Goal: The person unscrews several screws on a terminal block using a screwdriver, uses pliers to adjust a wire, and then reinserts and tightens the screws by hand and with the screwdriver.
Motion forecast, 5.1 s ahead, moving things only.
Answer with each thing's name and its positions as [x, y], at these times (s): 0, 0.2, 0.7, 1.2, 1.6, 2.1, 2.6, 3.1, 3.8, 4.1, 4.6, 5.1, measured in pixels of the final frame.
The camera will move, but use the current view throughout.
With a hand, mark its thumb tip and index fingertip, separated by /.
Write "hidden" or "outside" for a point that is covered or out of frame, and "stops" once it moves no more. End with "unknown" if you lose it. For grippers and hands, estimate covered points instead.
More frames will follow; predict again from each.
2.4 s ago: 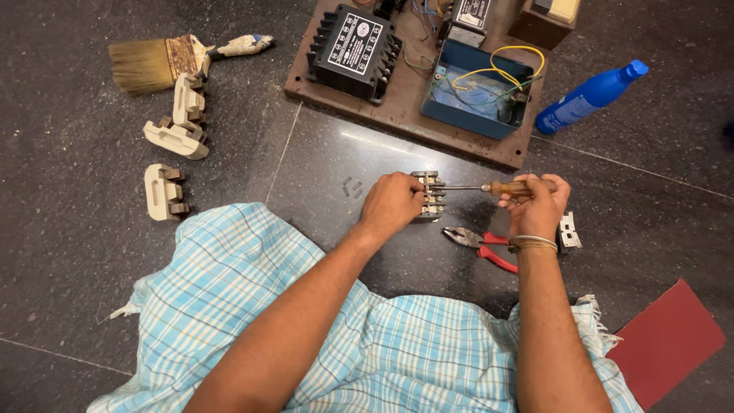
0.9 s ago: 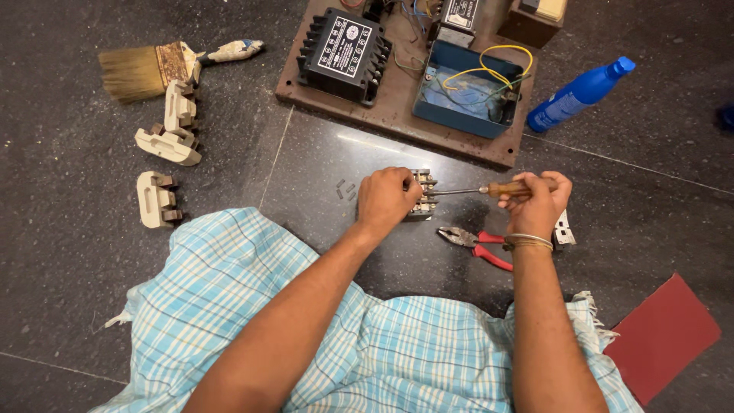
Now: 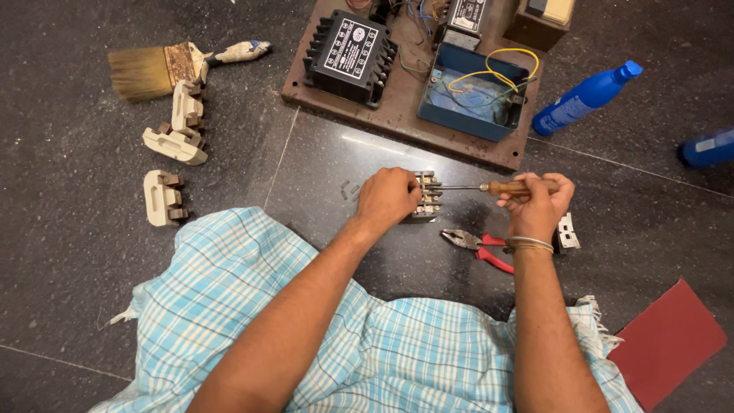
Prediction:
left hand: [416, 191]/[415, 189] [415, 191]/[415, 189] [409, 183]/[409, 181] [410, 186]/[405, 182] [413, 188]/[406, 182] [417, 188]/[414, 183] [415, 191]/[415, 189] [408, 191]/[411, 189] [410, 186]/[404, 184] [358, 194]/[351, 189] [404, 204]/[388, 171] [419, 230]/[423, 174]
right hand: [534, 176]/[548, 173] [532, 174]/[547, 173] [532, 175]/[547, 173] [531, 168]/[548, 170] [528, 167]/[548, 172] [524, 173]/[538, 179] [521, 177]/[535, 181] [520, 177]/[534, 182] [536, 179]/[546, 182] [547, 183]/[558, 184] [525, 174]/[539, 180] [541, 175]/[556, 183]

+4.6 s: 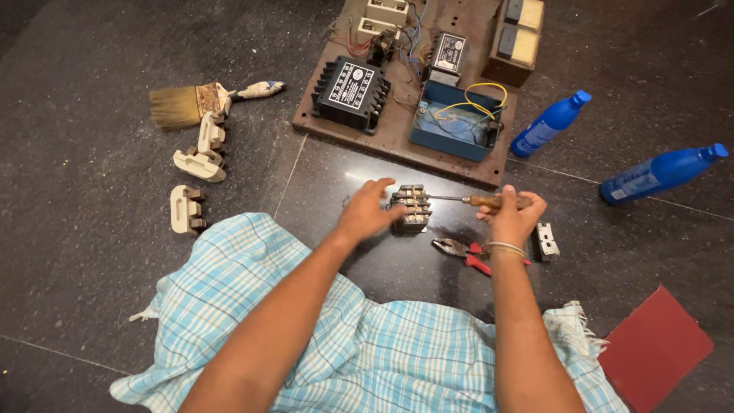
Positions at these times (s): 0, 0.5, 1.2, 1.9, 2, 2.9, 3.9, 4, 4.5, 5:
amber-handled screwdriver: [471, 200] [482, 203] [474, 207] [472, 209] [474, 206] [480, 201] [483, 201] [482, 202] [493, 200] [481, 254]
terminal block with metal contacts: [411, 208] [419, 211] [416, 209] [413, 211] [415, 209] [416, 209] [410, 208] [410, 208] [410, 208] [402, 238]
left hand: [403, 211]/[389, 183] [416, 234]/[419, 186] [414, 232]/[413, 191] [414, 197]/[412, 193] [416, 196]/[414, 192] [416, 193]/[416, 190] [370, 193]/[362, 188] [366, 207]/[360, 199] [405, 225]/[409, 164] [380, 251]/[386, 219]
right hand: [509, 187]/[522, 193] [521, 186]/[535, 194] [511, 196]/[521, 203] [504, 205]/[510, 202] [507, 203]/[512, 201] [516, 193]/[526, 192] [521, 192]/[532, 193] [520, 193]/[533, 194] [534, 195]/[547, 197] [522, 244]/[537, 244]

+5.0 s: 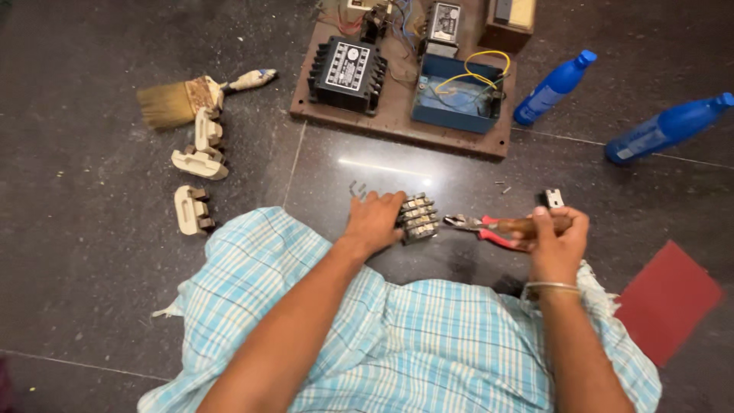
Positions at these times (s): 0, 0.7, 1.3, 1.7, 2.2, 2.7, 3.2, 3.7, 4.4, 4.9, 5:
amber-handled screwdriver: [500, 226] [486, 214] [480, 208] [487, 220] [486, 223] [482, 223] [512, 201] [468, 194] [471, 190] [475, 183] [463, 185]
terminal block with metal contacts: [417, 218] [416, 218] [422, 213] [421, 213] [421, 212] [420, 208] [417, 208] [415, 201] stops
left hand: [398, 233]/[400, 200] [422, 247]/[400, 190] [413, 239]/[414, 185] [414, 236]/[417, 184] [413, 237]/[415, 184] [412, 233]/[415, 181] [409, 224]/[408, 180] [400, 216]/[401, 182] [410, 232]/[403, 175] [415, 228]/[414, 175] [418, 228]/[416, 177]
right hand: [541, 211]/[555, 210] [520, 195]/[539, 196] [515, 189]/[533, 190] [523, 203]/[536, 205] [518, 209]/[526, 209] [512, 210]/[509, 216] [549, 195]/[562, 203] [491, 204]/[511, 188] [492, 215]/[500, 201] [510, 174]/[517, 160] [491, 178]/[501, 160]

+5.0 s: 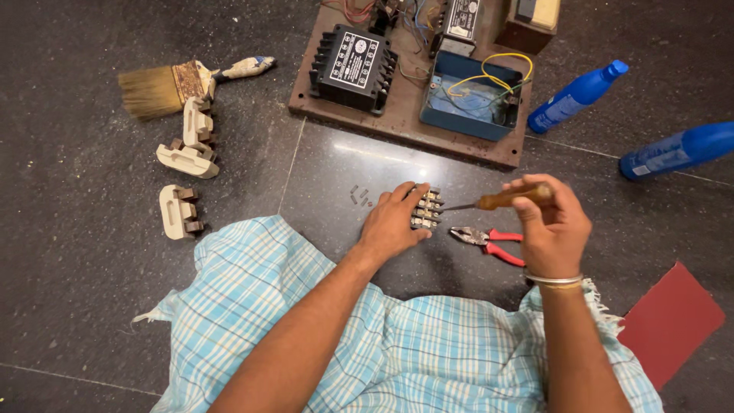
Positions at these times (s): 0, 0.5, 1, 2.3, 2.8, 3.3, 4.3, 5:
amber-handled screwdriver: [484, 203] [477, 202] [478, 204] [467, 201] [471, 193] [462, 205] stops
terminal block with metal contacts: [423, 210] [425, 209] [426, 207] [427, 206] [425, 206] [427, 207] [439, 215] [434, 207]
left hand: [427, 238]/[427, 184] [428, 238]/[427, 185] [429, 238]/[426, 186] [429, 237]/[428, 187] [430, 237]/[428, 186] [440, 228]/[442, 180] [468, 222]/[469, 202] [462, 213]/[463, 189]
right hand: [516, 198]/[527, 179] [509, 189]/[520, 176] [506, 189]/[519, 175] [476, 180]/[500, 167] [484, 166]/[503, 152] [472, 204]/[470, 169] [452, 205]/[472, 191] [446, 222]/[456, 173]

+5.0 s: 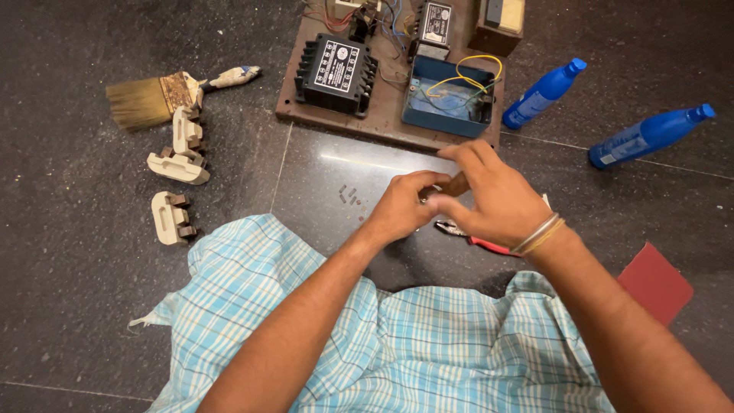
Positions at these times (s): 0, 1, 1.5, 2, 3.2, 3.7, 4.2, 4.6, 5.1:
amber-handled screwdriver: [452, 187] [448, 185] [442, 194] [430, 169] [407, 147] [373, 125] [352, 123] [362, 128] [369, 132]
left hand: [451, 201]/[451, 179] [453, 206]/[445, 186] [453, 207]/[443, 187] [447, 186]/[435, 176] [425, 154]/[415, 146] [395, 132]/[389, 128] [371, 119]/[369, 118] [381, 124]/[378, 123] [387, 129]/[383, 127]
right hand: [437, 203]/[444, 159] [445, 191]/[473, 182] [442, 188]/[467, 184] [479, 194]/[484, 182] [435, 205]/[435, 218] [456, 204]/[457, 205] [456, 206]/[462, 203] [455, 207]/[458, 202] [449, 204]/[460, 193]

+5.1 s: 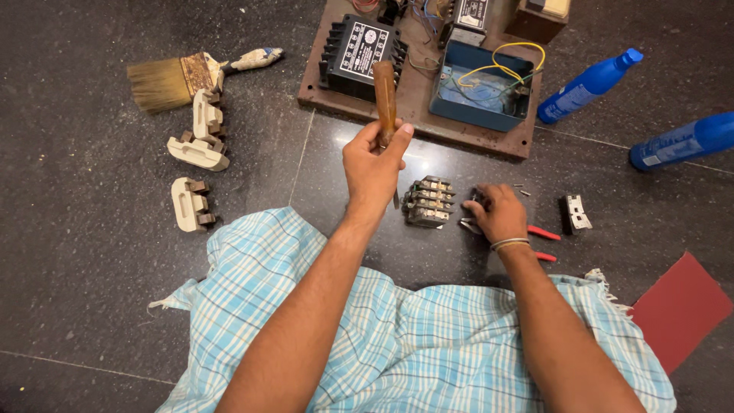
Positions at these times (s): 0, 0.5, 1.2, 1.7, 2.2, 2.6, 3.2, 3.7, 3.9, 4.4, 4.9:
amber-handled screwdriver: [388, 130] [393, 131] [512, 187] [500, 184] [479, 184] [471, 180] [481, 188] [478, 190] [474, 193] [478, 190] [484, 190]
left hand: [407, 127]/[403, 124] [414, 132]/[410, 128] [440, 237]/[442, 163] [425, 228]/[431, 169] stops
right hand: [467, 204]/[479, 192] [477, 204]/[472, 199] [560, 157]/[554, 161] [540, 157]/[540, 157] [483, 163]/[494, 159] [487, 135]/[500, 149] [483, 170]/[503, 154] [483, 169]/[507, 164] [473, 191]/[475, 165] [474, 172]/[503, 156] [487, 170]/[519, 165]

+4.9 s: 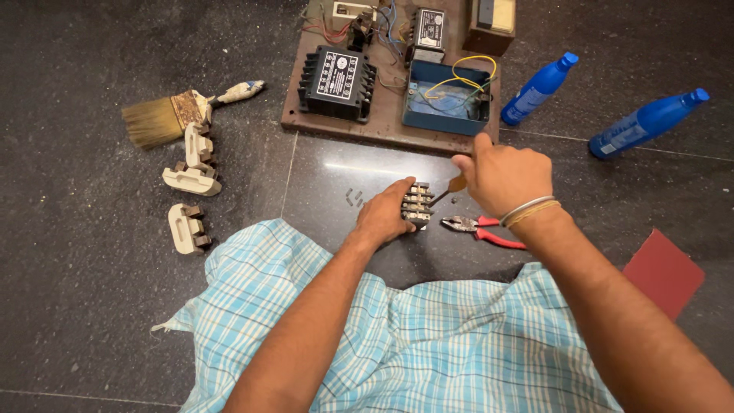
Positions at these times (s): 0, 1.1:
right hand: [457, 165]/[485, 158] [447, 176]/[468, 155]

